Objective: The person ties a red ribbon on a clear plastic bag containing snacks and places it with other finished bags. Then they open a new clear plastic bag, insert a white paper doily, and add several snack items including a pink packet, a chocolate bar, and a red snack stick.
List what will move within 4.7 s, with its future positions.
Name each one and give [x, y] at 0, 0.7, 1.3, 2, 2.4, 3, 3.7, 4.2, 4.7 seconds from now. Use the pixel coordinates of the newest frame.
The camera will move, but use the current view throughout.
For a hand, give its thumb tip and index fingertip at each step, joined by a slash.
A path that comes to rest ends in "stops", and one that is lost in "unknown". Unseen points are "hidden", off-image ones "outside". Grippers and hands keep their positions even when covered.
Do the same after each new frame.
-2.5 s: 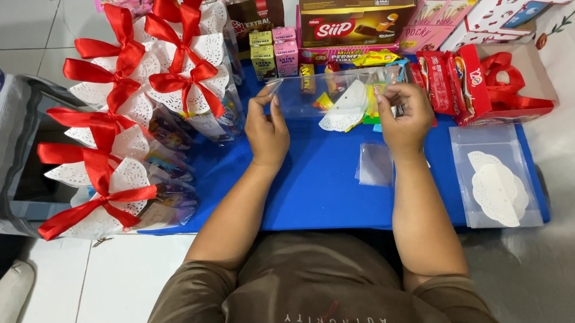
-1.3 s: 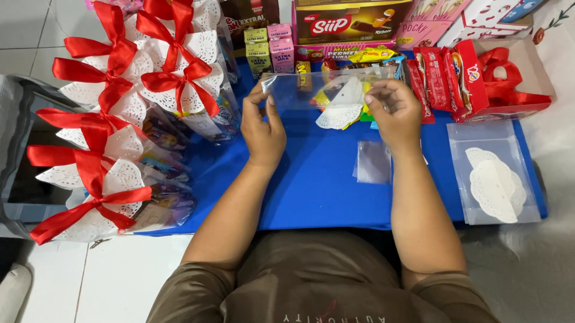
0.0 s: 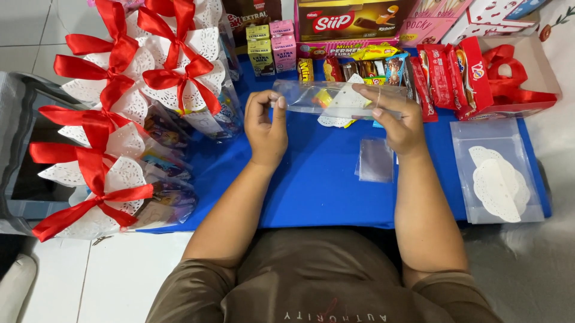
clear plastic bag: [337, 99] [344, 87] [332, 100] [306, 110] [284, 138] [285, 143] [283, 141] [293, 123] [302, 91]
small pink milk carton: [284, 54] [284, 54] [284, 54] [284, 54] [284, 54] [282, 56] [295, 59] [375, 65] [389, 84]
left hand: [281, 97]/[278, 99] [295, 109]/[260, 76] [292, 118]/[247, 72] [270, 109]/[273, 71] [235, 110]/[304, 86] [247, 108]/[314, 93] [246, 105]/[311, 92] [262, 101]/[287, 77] [294, 102]/[265, 73]
right hand: [374, 108]/[361, 89] [379, 110]/[370, 84] [364, 124]/[351, 103] [417, 97]/[374, 108] [330, 81]/[319, 63] [291, 47]/[301, 67] [313, 67]/[302, 49] [382, 82]/[397, 58] [405, 81]/[410, 76]

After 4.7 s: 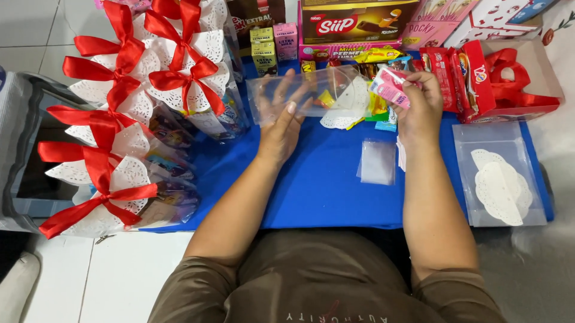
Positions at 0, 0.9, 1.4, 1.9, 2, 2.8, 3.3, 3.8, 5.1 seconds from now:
clear plastic bag: [305, 94] [296, 98] [292, 95] [300, 94] [297, 94] [306, 93] [301, 92] [311, 97] [324, 105]
small pink milk carton: [392, 88] [339, 111] [333, 110] [319, 107] [316, 107] [314, 106] [308, 106] [300, 94] [296, 103]
left hand: [297, 105]/[268, 77] [324, 117]/[302, 84] [326, 114]/[301, 85] [334, 120]/[314, 95] [335, 120]/[313, 94] [319, 115]/[325, 105] [296, 101]/[296, 87] [314, 108]/[313, 93] [317, 108]/[314, 96]
right hand: [407, 85]/[413, 80] [353, 112]/[365, 90] [350, 103]/[360, 98] [360, 103]/[363, 106] [360, 104]/[359, 108] [357, 107]/[338, 103] [352, 116]/[333, 102] [356, 115]/[334, 97] [357, 130]/[327, 102]

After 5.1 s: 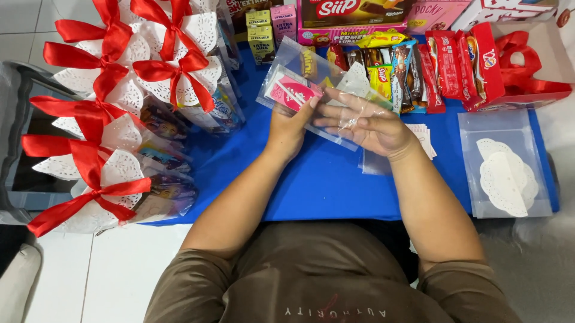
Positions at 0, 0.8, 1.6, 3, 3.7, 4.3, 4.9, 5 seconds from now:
clear plastic bag: [323, 94] [311, 91] [308, 95] [302, 94] [307, 92] [306, 91] [325, 87] [331, 88]
small pink milk carton: [294, 92] [279, 92] [277, 90] [271, 86] [277, 87] [275, 86] [292, 90] [296, 91]
brown wrapped chocolate bar: [417, 75] [417, 75] [415, 69] [407, 77] [351, 107] [358, 90] [342, 79] [345, 77]
left hand: [317, 97]/[314, 84] [310, 92]/[304, 82] [305, 90]/[299, 83] [290, 85]/[295, 84] [303, 88]/[300, 78] [295, 85]/[294, 76] [309, 92]/[308, 79] [314, 95]/[313, 83]
right hand: [359, 121]/[327, 90] [360, 105]/[334, 96] [397, 87]/[406, 80] [420, 89]/[419, 70] [370, 114]/[376, 87] [383, 99]/[378, 81] [369, 90]/[376, 86] [370, 87]/[376, 87]

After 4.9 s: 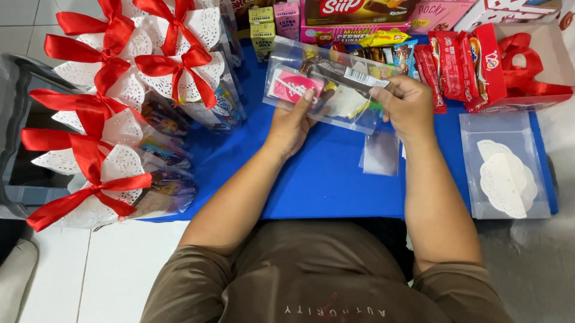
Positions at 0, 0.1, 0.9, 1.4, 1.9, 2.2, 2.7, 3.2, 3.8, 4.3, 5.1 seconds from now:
clear plastic bag: [328, 85] [334, 86] [332, 88] [348, 111] [345, 112] [338, 94] [342, 101] [350, 86] [344, 91] [345, 95] [332, 88]
small pink milk carton: [295, 88] [299, 89] [301, 90] [318, 125] [315, 126] [308, 117] [316, 118] [319, 103] [315, 103] [316, 107] [306, 106]
brown wrapped chocolate bar: [346, 77] [348, 75] [340, 86] [348, 108] [345, 107] [344, 88] [342, 91] [347, 78] [340, 79] [336, 85] [321, 81]
left hand: [313, 90]/[311, 77] [317, 93]/[316, 81] [321, 100]/[318, 86] [316, 100]/[312, 86] [319, 110]/[314, 98] [309, 97]/[305, 91] [310, 91]/[294, 85] [296, 87]/[292, 79] [296, 88]/[288, 73] [302, 92]/[292, 76] [299, 89]/[291, 79]
right hand: [372, 89]/[379, 85] [374, 86]/[380, 86] [373, 96]/[362, 85] [381, 107]/[370, 101] [375, 111]/[364, 99] [386, 100]/[381, 77] [380, 100]/[372, 88] [385, 87]/[379, 66] [374, 101]/[368, 87] [362, 118]/[356, 96] [378, 91]/[377, 81]

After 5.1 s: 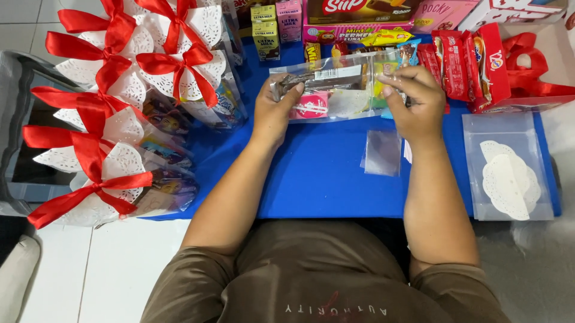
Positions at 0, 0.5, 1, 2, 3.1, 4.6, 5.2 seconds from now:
clear plastic bag: [334, 87] [340, 96] [352, 107] [325, 82] [326, 84] [325, 84] [349, 96]
small pink milk carton: [308, 105] [312, 112] [321, 119] [308, 104] [308, 106] [306, 106] [318, 112]
brown wrapped chocolate bar: [323, 80] [331, 90] [336, 94] [322, 74] [323, 77] [321, 77] [336, 86]
red snack stick packet: [453, 66] [453, 66] [453, 66] [452, 63] [448, 67] [423, 73] [395, 88]
left hand: [301, 88]/[293, 78] [311, 93]/[304, 80] [325, 109]/[314, 88] [298, 90]/[289, 79] [301, 91]/[290, 81] [299, 91]/[289, 80] [313, 95]/[307, 85]
right hand: [381, 90]/[379, 81] [382, 99]/[378, 95] [377, 111]/[371, 93] [431, 100]/[451, 91] [437, 92]/[465, 79] [453, 69]/[449, 55] [431, 79]/[398, 84]

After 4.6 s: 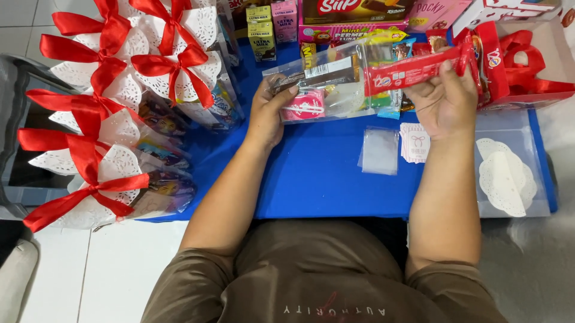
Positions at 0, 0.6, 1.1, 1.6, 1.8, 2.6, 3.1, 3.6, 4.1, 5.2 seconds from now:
clear plastic bag: [322, 83] [345, 94] [345, 96] [346, 97] [345, 97] [347, 101] [345, 100] [345, 100] [347, 103] [348, 105]
small pink milk carton: [303, 105] [315, 111] [315, 113] [314, 113] [314, 114] [309, 114] [308, 113] [306, 112] [306, 117] [304, 121]
brown wrapped chocolate bar: [317, 75] [332, 84] [333, 86] [333, 86] [333, 87] [332, 89] [331, 89] [331, 89] [332, 92] [332, 95]
red snack stick packet: [419, 70] [391, 86] [386, 90] [376, 98] [374, 100] [364, 105] [365, 104] [359, 108] [358, 114] [350, 119]
left hand: [295, 89]/[285, 79] [310, 93]/[303, 83] [314, 94]/[304, 82] [312, 95]/[303, 81] [313, 95]/[303, 82] [317, 97]/[305, 81] [316, 95]/[305, 81] [317, 96]/[305, 82] [319, 99]/[308, 83] [323, 103]/[311, 84]
right hand: [448, 66]/[444, 52] [426, 77]/[394, 81] [417, 82]/[385, 86] [425, 70]/[376, 84] [419, 74]/[380, 85] [384, 106]/[381, 89] [386, 102]/[381, 88] [384, 107]/[381, 91] [375, 118]/[369, 103] [369, 129]/[363, 112]

